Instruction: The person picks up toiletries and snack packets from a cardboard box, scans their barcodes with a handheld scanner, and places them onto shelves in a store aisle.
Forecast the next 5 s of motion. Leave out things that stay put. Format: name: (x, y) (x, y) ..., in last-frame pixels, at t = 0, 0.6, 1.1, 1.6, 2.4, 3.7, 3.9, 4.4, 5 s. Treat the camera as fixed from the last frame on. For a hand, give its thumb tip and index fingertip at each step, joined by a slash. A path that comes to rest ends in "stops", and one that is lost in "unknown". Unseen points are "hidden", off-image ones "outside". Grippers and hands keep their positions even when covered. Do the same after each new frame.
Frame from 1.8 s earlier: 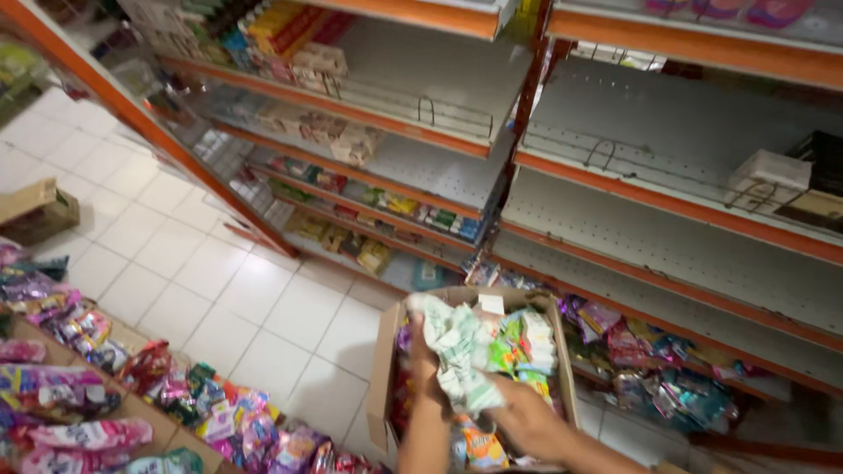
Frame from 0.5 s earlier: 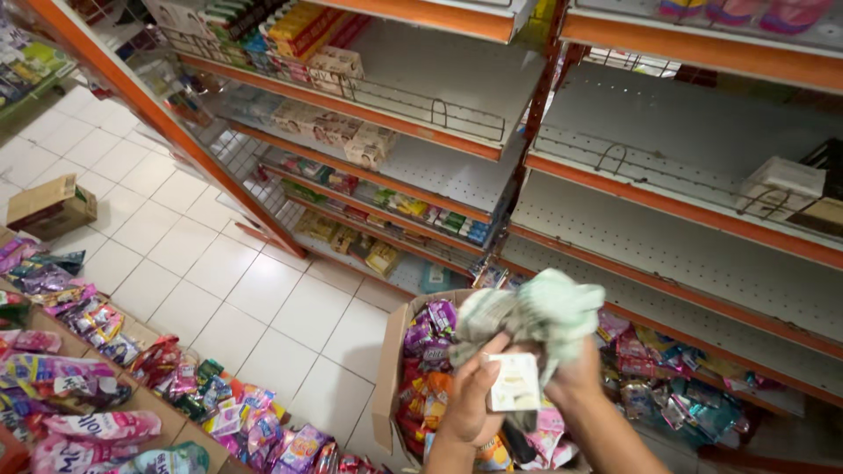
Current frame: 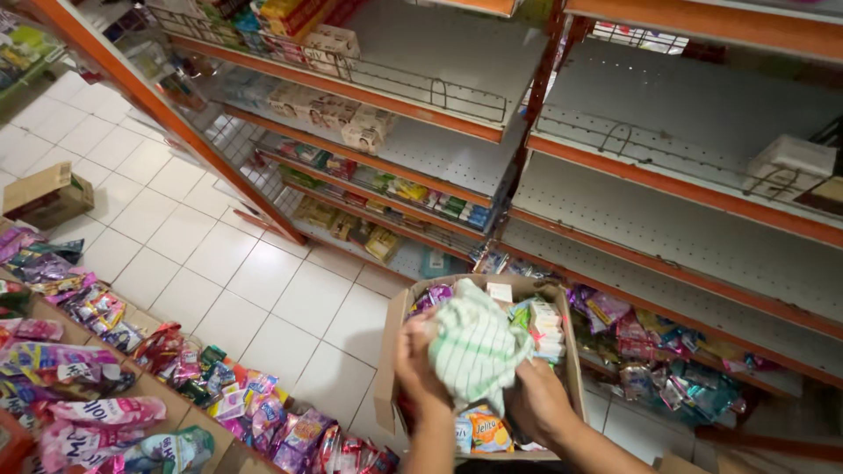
green checked cloth: (474, 345) (419, 364) (419, 364) (419, 364) (419, 364) (442, 397) (440, 393) (444, 373) (491, 399)
small white soap box: (479, 375) (439, 376) (664, 311) outside (801, 156) hidden hidden (797, 161) (797, 161)
small white soap box: hidden hidden hidden hidden hidden (502, 332) (511, 352) (468, 374) (457, 357)
left hand: (416, 333)/(425, 324) (416, 354)/(428, 343) (542, 341)/(551, 335) (555, 359)/(561, 358) (579, 369)/(583, 367) (443, 424)/(418, 390) (449, 397)/(439, 389) (469, 375)/(460, 352) (459, 359)/(451, 343)
right hand: (513, 359)/(489, 353) (477, 382)/(469, 366) (671, 328)/(682, 306) outside (823, 155)/(815, 145) (507, 341)/(514, 329) (520, 362)/(525, 336) (485, 388)/(485, 366) (496, 382)/(495, 373)

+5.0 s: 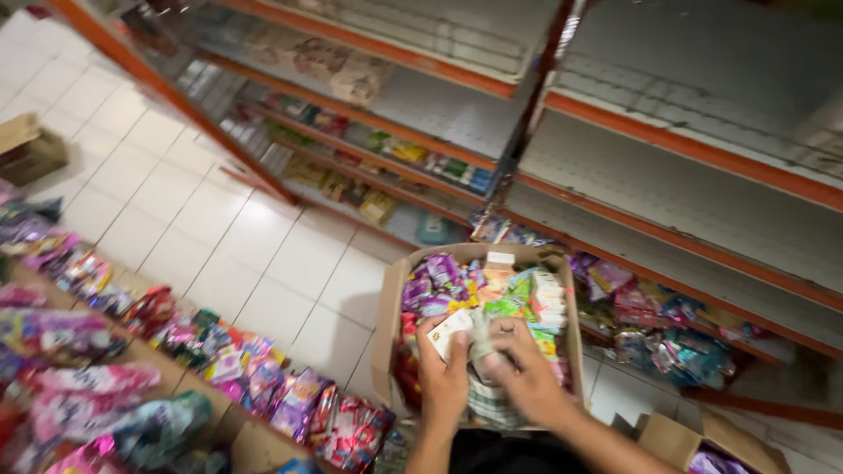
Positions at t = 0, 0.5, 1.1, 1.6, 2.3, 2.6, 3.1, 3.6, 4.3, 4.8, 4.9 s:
green checked cloth: (487, 375) (492, 343) (558, 376) (529, 413) (442, 311) stops
black barcode scanner: (505, 370) (505, 370) (505, 370) (505, 370) (498, 370) (508, 368) (550, 374) (550, 367) (528, 377) (555, 391) (547, 377)
small white soap box: (452, 334) (488, 336) (536, 345) (495, 376) (393, 380) (434, 375) (479, 355) (490, 348) (450, 337) (490, 332) (487, 331)
left hand: (454, 336)/(445, 318) (501, 354)/(488, 331) (551, 347)/(527, 327) (499, 375)/(494, 356) (390, 388)/(377, 352) (422, 371)/(427, 352) (468, 334)/(474, 318) (462, 323)/(497, 313) (420, 330)/(444, 304) (472, 320)/(489, 302) (474, 320)/(486, 304)
right hand: (493, 361)/(492, 351) (510, 328)/(499, 321) (579, 346)/(558, 327) (520, 363)/(506, 360) (483, 363)/(505, 332) (505, 397)/(519, 365) (545, 403)/(545, 396) (544, 401)/(542, 375) (530, 420)/(530, 407) (552, 429)/(549, 400) (541, 407)/(542, 393)

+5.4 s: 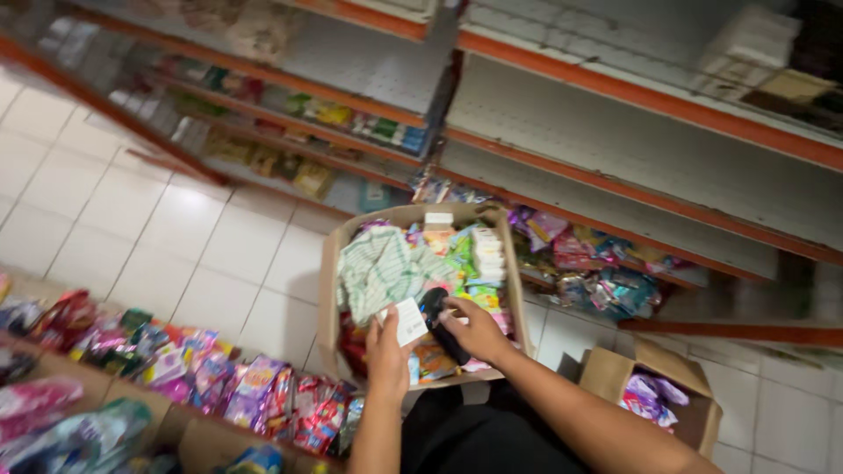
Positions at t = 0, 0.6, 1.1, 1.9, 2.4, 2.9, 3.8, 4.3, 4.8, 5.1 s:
green checked cloth: (386, 270) (386, 270) (386, 270) (386, 270) (386, 270) (386, 270) (386, 270) (387, 284) (450, 330) (436, 336)
small white soap box: (404, 321) (632, 240) (692, 205) (726, 16) (745, 7) stops
small white soap box: hidden hidden hidden hidden hidden hidden (482, 271) (493, 298) (419, 315) (385, 311)
left hand: (389, 311)/(398, 302) (627, 257)/(620, 218) (684, 206)/(672, 175) (784, 56)/(750, 9) (661, 189)/(639, 152) (417, 378)/(395, 365) (371, 373)/(354, 359) (402, 298)/(401, 296) (416, 311)/(406, 279) (373, 302)/(363, 275)
right hand: (443, 322)/(446, 300) (654, 246)/(632, 227) (720, 204)/(699, 185) (751, 5)/(749, 1) (734, 108)/(732, 100) (488, 312)/(486, 294) (480, 258)/(491, 247) (513, 276)/(498, 273) (452, 284)/(442, 280) (449, 300)/(445, 287)

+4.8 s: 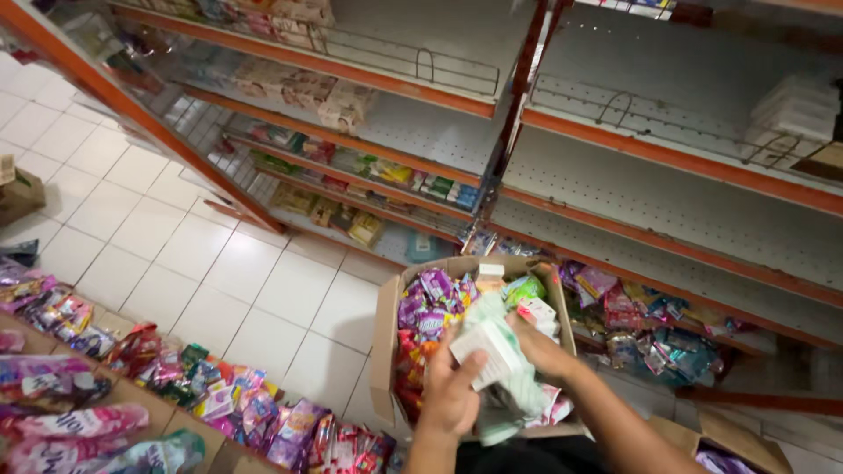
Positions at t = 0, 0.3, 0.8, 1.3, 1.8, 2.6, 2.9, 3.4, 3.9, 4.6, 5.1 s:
green checked cloth: (507, 375) (496, 378) (527, 360) (532, 362) (550, 373) (570, 379) (532, 389) (497, 405) (430, 358) stops
black barcode scanner: hidden hidden hidden hidden hidden hidden hidden hidden (495, 369) (521, 367) (532, 347)
small white soap box: (483, 354) (450, 347) (486, 336) (517, 350) (534, 354) (522, 367) (511, 339) (432, 335) (421, 371) (454, 329) (469, 331)
left hand: (482, 350)/(471, 318) (442, 336)/(430, 310) (483, 346)/(476, 324) (511, 368)/(504, 346) (533, 370)/(527, 343) (526, 360)/(527, 351) (517, 348)/(495, 309) (423, 326)/(425, 316) (383, 366)/(411, 341) (431, 318)/(449, 302) (442, 320)/(458, 302)
right hand: (510, 329)/(498, 324) (508, 344)/(502, 331) (546, 379)/(531, 356) (551, 317)/(541, 304) (583, 322)/(556, 315) (561, 312)/(546, 314) (548, 317)/(516, 319) (491, 340)/(481, 351) (490, 392)/(509, 357) (524, 404)/(531, 408) (515, 378)/(516, 367)

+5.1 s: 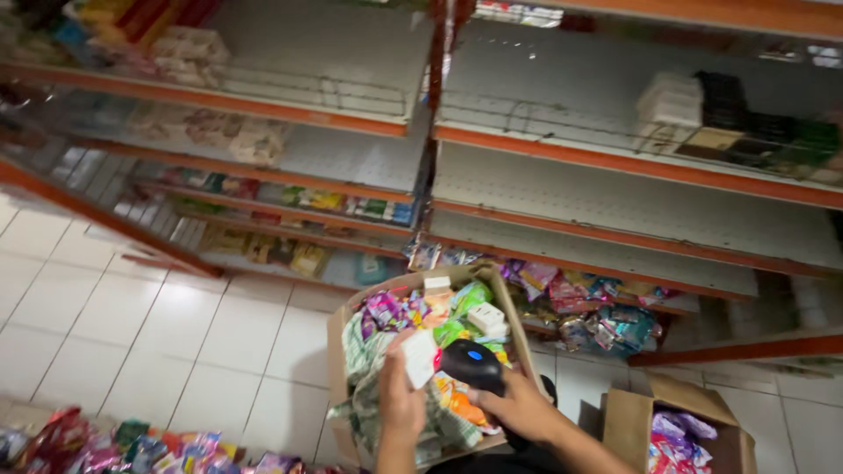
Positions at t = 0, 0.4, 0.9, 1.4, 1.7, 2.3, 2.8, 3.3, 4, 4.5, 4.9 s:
green checked cloth: (389, 388) (389, 388) (389, 388) (389, 388) (389, 388) (389, 388) (389, 388) (389, 388) (389, 388) (399, 399) (412, 382)
black barcode scanner: (472, 367) (631, 234) (672, 197) (663, 208) stops
small white soap box: (420, 357) (376, 374) (588, 302) (686, 257) (763, 203) (752, 53) (692, 65) (681, 79) stops
small white soap box: (486, 319) (486, 319) (486, 319) (486, 319) (486, 319) (486, 319) (486, 319) (489, 320) (493, 322) (498, 348) (488, 408)
left hand: (392, 350)/(407, 329) (345, 364)/(370, 346) (541, 300)/(563, 279) (642, 255)/(650, 235) (763, 226)/(718, 180) (734, 110)/(694, 80) (731, 101)/(684, 111) (656, 187)/(634, 161) (450, 451)/(432, 434) (431, 440)/(409, 425) (450, 394)/(449, 392)
right hand: (473, 393)/(474, 381) (615, 257)/(627, 242) (662, 213)/(671, 193) (685, 230)/(685, 210) (771, 222)/(740, 189) (755, 39)/(759, 14) (697, 68)/(685, 51) (673, 159)/(670, 144) (484, 347)/(487, 317) (501, 358)/(499, 343) (496, 403)/(478, 387)

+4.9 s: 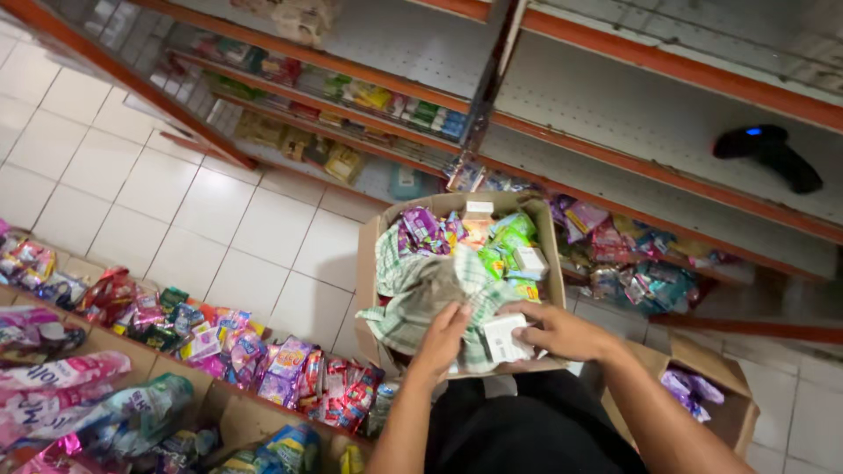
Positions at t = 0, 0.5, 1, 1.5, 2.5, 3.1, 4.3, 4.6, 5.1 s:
green checked cloth: (435, 300) (510, 334) (532, 278) (569, 305) (525, 307) (480, 327) (424, 374) (477, 323) (477, 323)
small white soap box: (507, 338) (512, 312) (506, 303) (550, 315) (505, 309) (461, 277) (363, 291) (496, 292) (659, 260)
left hand: (470, 318)/(469, 316) (501, 321)/(514, 289) (527, 320)/(517, 290) (555, 344)/(524, 282) (500, 303)/(503, 280) (429, 280)/(464, 258) (346, 297)/(357, 264) (515, 313)/(482, 260) (626, 276)/(616, 240)
right hand: (519, 336)/(502, 317) (513, 307)/(495, 306) (537, 303)/(537, 263) (566, 282)/(552, 269) (533, 299)/(523, 277) (478, 341)/(476, 300) (445, 356)/(440, 322) (534, 293)/(509, 274) (686, 284)/(680, 240)

